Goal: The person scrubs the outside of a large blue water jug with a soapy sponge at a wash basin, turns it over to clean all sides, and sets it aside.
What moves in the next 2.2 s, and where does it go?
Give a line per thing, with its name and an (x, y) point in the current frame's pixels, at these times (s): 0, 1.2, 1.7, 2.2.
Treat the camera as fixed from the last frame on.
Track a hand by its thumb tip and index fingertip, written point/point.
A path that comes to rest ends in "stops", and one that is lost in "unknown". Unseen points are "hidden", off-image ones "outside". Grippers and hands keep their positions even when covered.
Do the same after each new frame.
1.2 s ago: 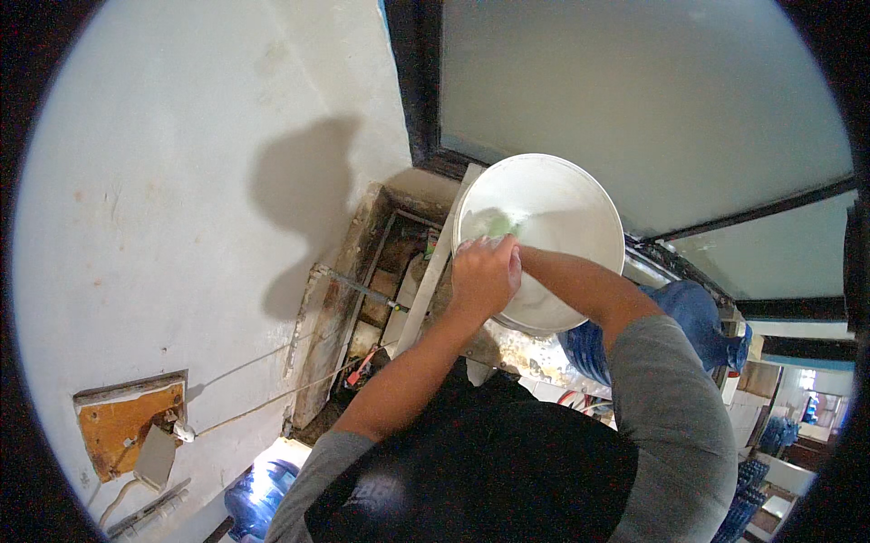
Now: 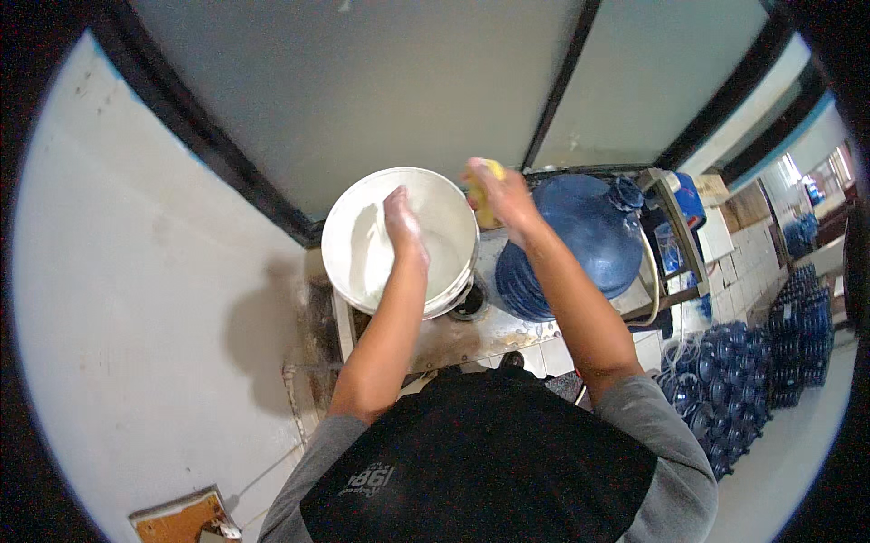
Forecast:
yellow-green sponge: (484, 190) (630, 193) (629, 171) (610, 165)
large blue water jug: (574, 247) (581, 243) (598, 241) (577, 232)
left hand: (397, 189)/(403, 186) (623, 236)/(596, 177) (649, 182)/(636, 166) (627, 173)/(624, 158)
right hand: (469, 167)/(467, 179) (631, 197)/(628, 187) (625, 173)/(612, 164) (614, 158)/(594, 159)

